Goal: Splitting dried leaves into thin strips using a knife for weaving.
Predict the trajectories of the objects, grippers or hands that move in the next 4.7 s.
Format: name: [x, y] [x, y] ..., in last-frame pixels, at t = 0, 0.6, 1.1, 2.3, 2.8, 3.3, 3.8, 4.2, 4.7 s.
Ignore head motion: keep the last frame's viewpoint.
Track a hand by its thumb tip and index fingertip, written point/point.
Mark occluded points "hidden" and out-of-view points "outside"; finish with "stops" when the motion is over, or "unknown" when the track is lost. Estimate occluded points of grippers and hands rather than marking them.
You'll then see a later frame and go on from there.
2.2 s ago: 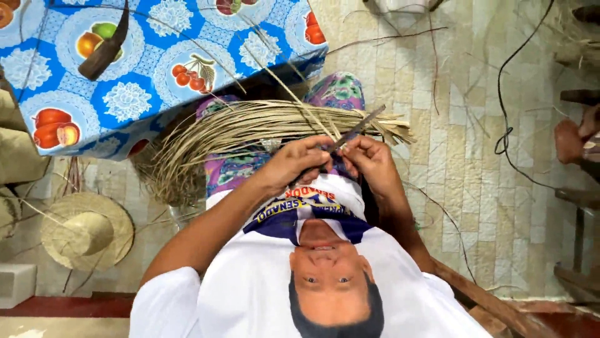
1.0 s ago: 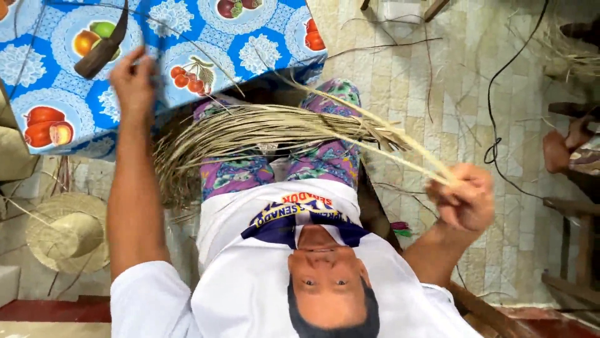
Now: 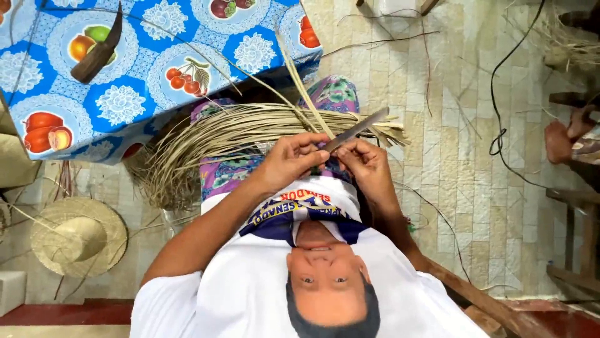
knife with dark metal blade: [352, 131] [312, 102] [214, 52] [353, 138] [355, 117] [184, 28] [265, 73] [335, 111] [292, 66]
long dried leaf split into strips: [307, 101] [296, 117] [301, 116] [328, 110] [307, 105] [291, 123] [345, 118] [310, 104] [308, 109]
left hand: [326, 156]/[330, 137] [300, 127]/[298, 112] [205, 82]/[202, 71] [313, 164]/[326, 138] [330, 142]/[331, 127] [176, 59]/[176, 45] [256, 120]/[259, 101] [341, 145]/[343, 148] [314, 106]/[319, 107]
right hand: [338, 150]/[336, 155] [331, 156]/[330, 162] [381, 160]/[380, 165] [357, 161]/[357, 166] [354, 166]/[354, 171] [388, 185]/[383, 192] [384, 148]/[379, 153] [351, 151]/[344, 153] [349, 159]/[348, 165]

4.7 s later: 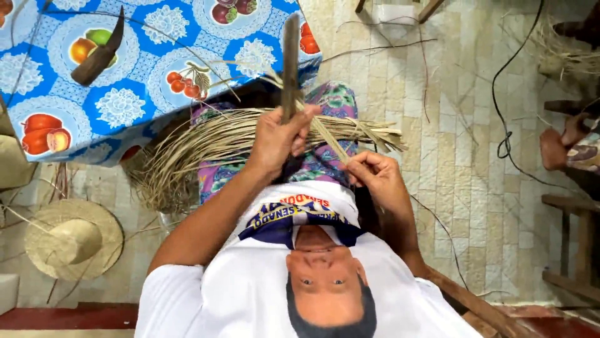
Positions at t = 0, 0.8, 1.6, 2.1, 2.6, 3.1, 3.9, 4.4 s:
knife with dark metal blade: [290, 70] [359, 137] [230, 41] [206, 31] [183, 21] [160, 11] [302, 159] [351, 141]
long dried leaf split into strips: [305, 113] [312, 100] [273, 107] [285, 110] [285, 114] [258, 95] [301, 94] [287, 98]
left hand: [311, 110]/[316, 111] [337, 153]/[334, 164] [217, 59]/[236, 78] [333, 149]/[318, 176] [319, 118]/[299, 146] [156, 9]/[182, 33] [286, 164]/[279, 172] [338, 156]/[327, 170]
right hand: [345, 163]/[344, 168] [340, 157]/[337, 164] [365, 167]/[363, 173] [338, 158]/[335, 164] [341, 164]/[341, 170] [370, 166]/[366, 173] [347, 143]/[342, 148] [333, 158]/[331, 167]

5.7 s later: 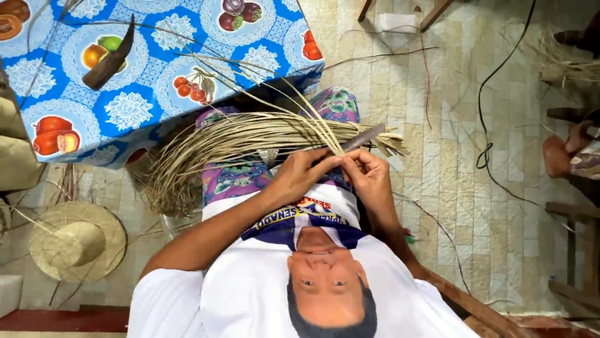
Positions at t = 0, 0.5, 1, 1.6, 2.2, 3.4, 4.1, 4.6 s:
knife with dark metal blade: [354, 142] [354, 139] [299, 62] [351, 136] [350, 148] [359, 155] [347, 126] [289, 83]
long dried leaf split into strips: [302, 109] [288, 108] [290, 114] [300, 101] [305, 126] [341, 127] [319, 124] [303, 121]
left hand: [342, 159]/[334, 156] [331, 153]/[317, 170] [275, 95]/[281, 103] [330, 157]/[318, 166] [330, 166]/[330, 170] [325, 173]/[334, 154] [323, 142]/[326, 131] [277, 104]/[277, 91]
right hand: [341, 156]/[337, 163] [335, 164]/[333, 170] [366, 174]/[363, 180] [331, 170]/[330, 160] [323, 177]/[323, 178] [348, 162]/[348, 162] [337, 164]/[337, 167] [347, 187]/[349, 197]

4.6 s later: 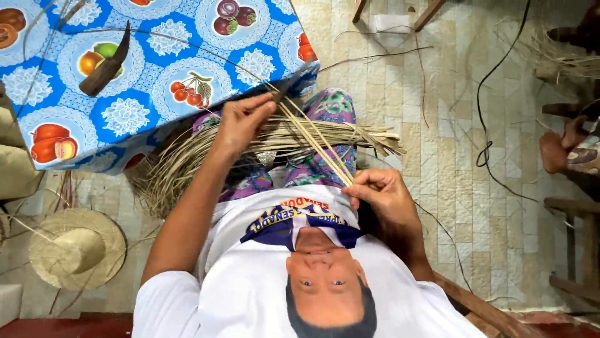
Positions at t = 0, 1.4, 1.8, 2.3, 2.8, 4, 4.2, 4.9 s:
knife with dark metal blade: [285, 86] [352, 166] [344, 159] [280, 117] [136, 60] [222, 91] [206, 74] [313, 127]
long dried leaf split into strips: [300, 124] [300, 132] [279, 149] [286, 142] [328, 128] [295, 149] [345, 120] [299, 133]
left hand: [274, 108]/[274, 94] [321, 186]/[328, 175] [326, 177]/[326, 160] [277, 135]/[276, 118] [142, 93]/[143, 85] [220, 102]/[223, 92] [201, 104]/[217, 93] [299, 146]/[300, 132]
right hand: [345, 188]/[347, 198] [329, 185]/[328, 183] [326, 178]/[326, 179] [320, 187]/[321, 192] [386, 184]/[384, 192] [341, 199]/[341, 205] [355, 168]/[352, 172] [322, 173]/[322, 175]

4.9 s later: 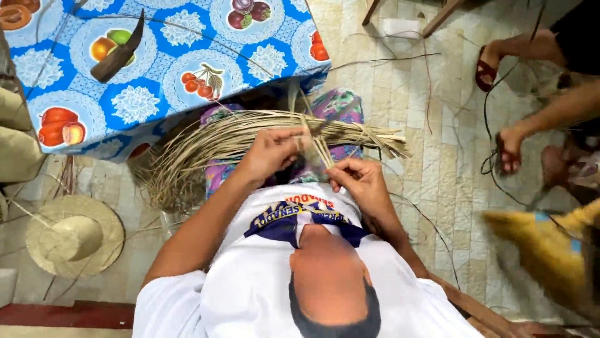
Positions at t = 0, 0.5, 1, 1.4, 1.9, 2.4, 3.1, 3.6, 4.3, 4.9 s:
knife with dark metal blade: [322, 125] [264, 61] [289, 106] [350, 144] [326, 109] [156, 42] [357, 155] outside [246, 108] [324, 176]
long dried leaf split into strips: [307, 130] [291, 121] [354, 122] [299, 114] [296, 131] [367, 167] [295, 128] [268, 100] [250, 71] [275, 89]
left hand: [306, 143]/[308, 129] [247, 91]/[245, 78] [272, 131]/[276, 128] [335, 160]/[336, 149] [302, 134]/[308, 126] [148, 68]/[171, 59] [331, 174]/[334, 173] [133, 36]/[137, 38] unknown
right hand: [328, 170]/[328, 173] [340, 187]/[340, 193] [359, 166]/[355, 165] [326, 166]/[324, 167] [330, 174]/[331, 179] [379, 172]/[377, 174] [341, 181]/[338, 179] [406, 179]/[405, 185] [365, 159]/[362, 153] [356, 146]/[347, 154]

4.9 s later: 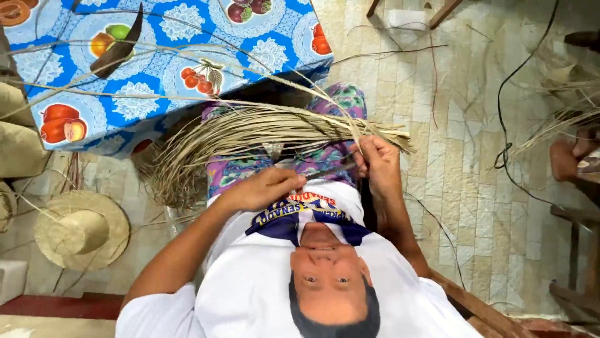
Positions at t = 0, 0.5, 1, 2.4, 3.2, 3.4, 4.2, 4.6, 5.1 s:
knife with dark metal blade: [326, 171] [328, 141] [334, 125] hidden [197, 75] [325, 134] [214, 169] outside [121, 257]
long dried leaf split into strips: [277, 83] [265, 89] [255, 96] [259, 61] [336, 59] [337, 76] [388, 127] [220, 101] hidden
left hand: [303, 175]/[301, 193] [319, 157]/[313, 167] [323, 145]/[309, 163] unknown
right hand: [360, 140]/[350, 148] [340, 147]/[338, 161] [329, 152]/[326, 163] [406, 163]/[402, 168] [353, 143]/[344, 137] [318, 153]/[313, 147] [552, 98]/[548, 97] [363, 108]/[347, 85] [343, 144]/[336, 125]

